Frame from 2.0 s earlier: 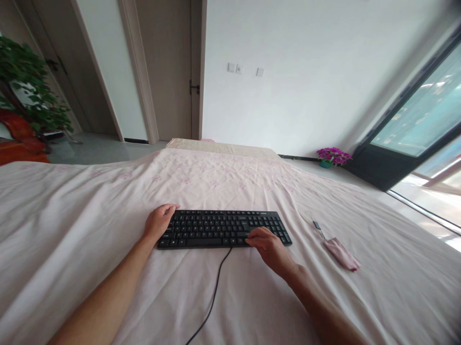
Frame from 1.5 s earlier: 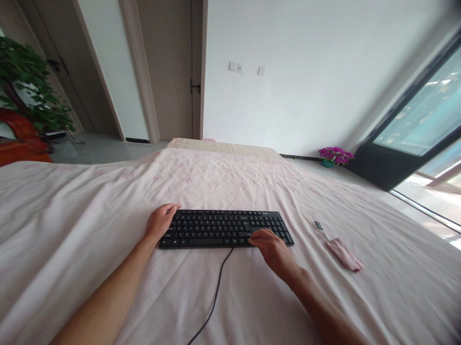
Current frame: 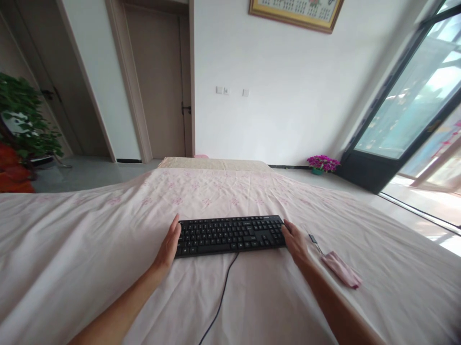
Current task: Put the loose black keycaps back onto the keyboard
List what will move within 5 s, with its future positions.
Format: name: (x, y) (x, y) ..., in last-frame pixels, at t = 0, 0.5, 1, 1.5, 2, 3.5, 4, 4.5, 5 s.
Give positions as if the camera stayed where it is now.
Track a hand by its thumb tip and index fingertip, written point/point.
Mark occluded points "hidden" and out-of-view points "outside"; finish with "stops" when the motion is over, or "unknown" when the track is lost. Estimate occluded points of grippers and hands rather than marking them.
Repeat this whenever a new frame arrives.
black wired keyboard: (230, 235) (241, 220) (239, 220) (240, 219) (240, 219) (244, 214) stops
left hand: (177, 226)/(177, 215) (208, 215)/(205, 209) (214, 228)/(210, 214) (239, 252)/(241, 231) (227, 296)/(246, 272) (203, 234)/(205, 221) (201, 239)/(209, 236) (196, 234)/(204, 229) (196, 236)/(202, 230)
right hand: (282, 226)/(282, 219) (281, 218)/(282, 212) (277, 220)/(279, 214) (277, 220)/(278, 214) (280, 220)/(280, 215) (270, 221)/(268, 214) (275, 220)/(272, 220) (278, 218)/(277, 218) (287, 216)/(284, 220)

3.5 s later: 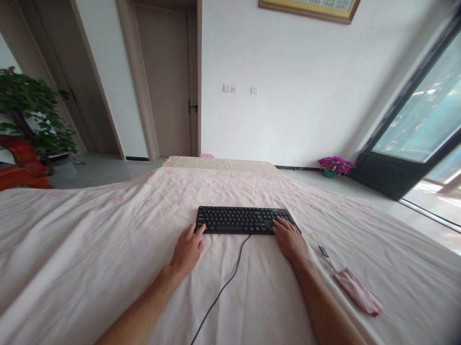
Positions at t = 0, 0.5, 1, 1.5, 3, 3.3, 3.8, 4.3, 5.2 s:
black wired keyboard: (246, 220) (247, 220) (246, 221) (244, 220) (245, 220) (245, 221) (244, 220) (238, 228) (217, 233)
left hand: (202, 239)/(205, 225) (199, 245)/(209, 242) (195, 240)/(204, 234) (194, 242)/(202, 236) (195, 241)/(199, 226) (197, 242)/(201, 227) (203, 240)/(202, 226) (192, 259)/(191, 239) (101, 325)/(121, 301)
right hand: (275, 228)/(274, 221) (280, 228)/(278, 228) (284, 226)/(283, 226) (294, 225)/(291, 228) (290, 226)/(289, 225) (296, 227)/(295, 225) (291, 227)/(293, 222) (300, 226)/(294, 229) (269, 231)/(265, 224)

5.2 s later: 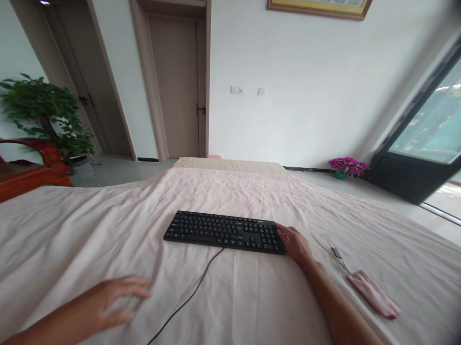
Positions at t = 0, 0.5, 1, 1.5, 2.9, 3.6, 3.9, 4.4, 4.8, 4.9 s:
black wired keyboard: (227, 232) (228, 237) (229, 242) (235, 239) stops
wire keycap puller with dark handle: (336, 253) (336, 253) hidden hidden (176, 209) (176, 208) (178, 209) (185, 207) (188, 203) (189, 203)
left hand: (131, 307)/(145, 288) (185, 238)/(183, 228) (173, 234)/(176, 229) (170, 237)/(176, 233) (170, 225)/(176, 222) (175, 222)/(180, 222) (178, 221)/(180, 225) (182, 218)/(184, 221) (181, 220)/(184, 214) (180, 219)/(183, 214)
right hand: (280, 231)/(276, 224) (279, 233)/(278, 226) (322, 236)/(322, 231) (315, 228)/(312, 228) (177, 204)/(175, 212) (175, 206)/(174, 215) (177, 207)/(176, 215) (184, 204)/(182, 212) (194, 198)/(189, 205) (195, 197)/(191, 204)

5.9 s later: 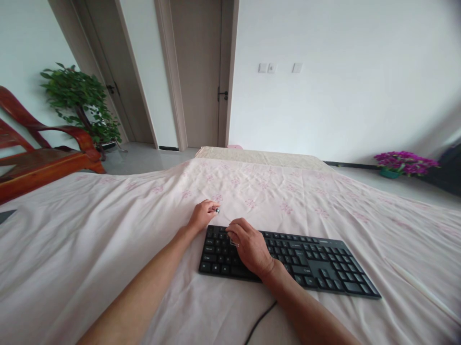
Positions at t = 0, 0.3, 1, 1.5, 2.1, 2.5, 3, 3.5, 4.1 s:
wire keycap puller with dark handle: (233, 238) (242, 226) (232, 221) (223, 217) (222, 214) (224, 217) (233, 217) (236, 224) (380, 269)
left hand: (217, 213)/(221, 207) (215, 213)/(219, 210) (214, 225)/(218, 223) (215, 228)/(219, 226) (215, 229)/(219, 227) (221, 227)/(220, 232) (224, 226)/(223, 229) (219, 229)/(224, 218) (192, 244)/(199, 236)
right hand: (231, 233)/(226, 233) (241, 225)/(234, 227) (233, 215)/(227, 221) (219, 215)/(219, 225) (218, 213)/(217, 224) (220, 215)/(219, 226) (230, 215)/(224, 224) (233, 222)/(225, 220) (374, 268)/(368, 248)

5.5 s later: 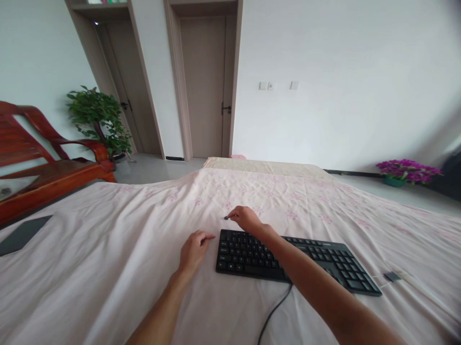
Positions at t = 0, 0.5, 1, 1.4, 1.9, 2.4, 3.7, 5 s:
black keycap: (226, 218) (226, 220) (224, 231) stops
left hand: (206, 240)/(214, 238) (207, 238)/(214, 236) (208, 239)/(216, 237) (208, 240)/(216, 237) (208, 240)/(216, 237) (208, 240)/(216, 237) (208, 240)/(216, 236) (210, 243)/(221, 232)
right hand: (233, 218)/(228, 218) (229, 222)/(225, 219) (226, 230)/(222, 231) (225, 230)/(223, 232) (228, 234)/(223, 239) (226, 231)/(221, 234) (227, 230)/(221, 233) (227, 231)/(220, 228)

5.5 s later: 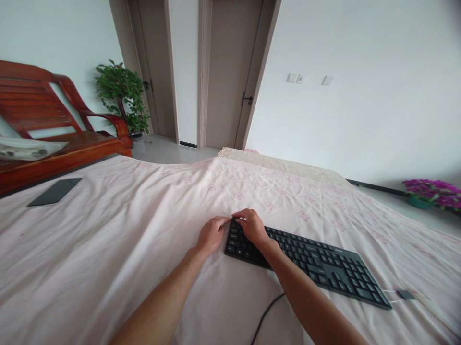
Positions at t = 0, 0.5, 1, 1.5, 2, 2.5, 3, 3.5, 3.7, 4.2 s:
left hand: (222, 228)/(233, 220) (223, 228)/(233, 220) (223, 227)/(233, 220) (223, 227)/(234, 220) (223, 228)/(235, 219) (225, 225)/(234, 219) (233, 220)/(233, 213) (232, 220)/(234, 216) (233, 222)/(234, 216) (220, 224)/(225, 218)

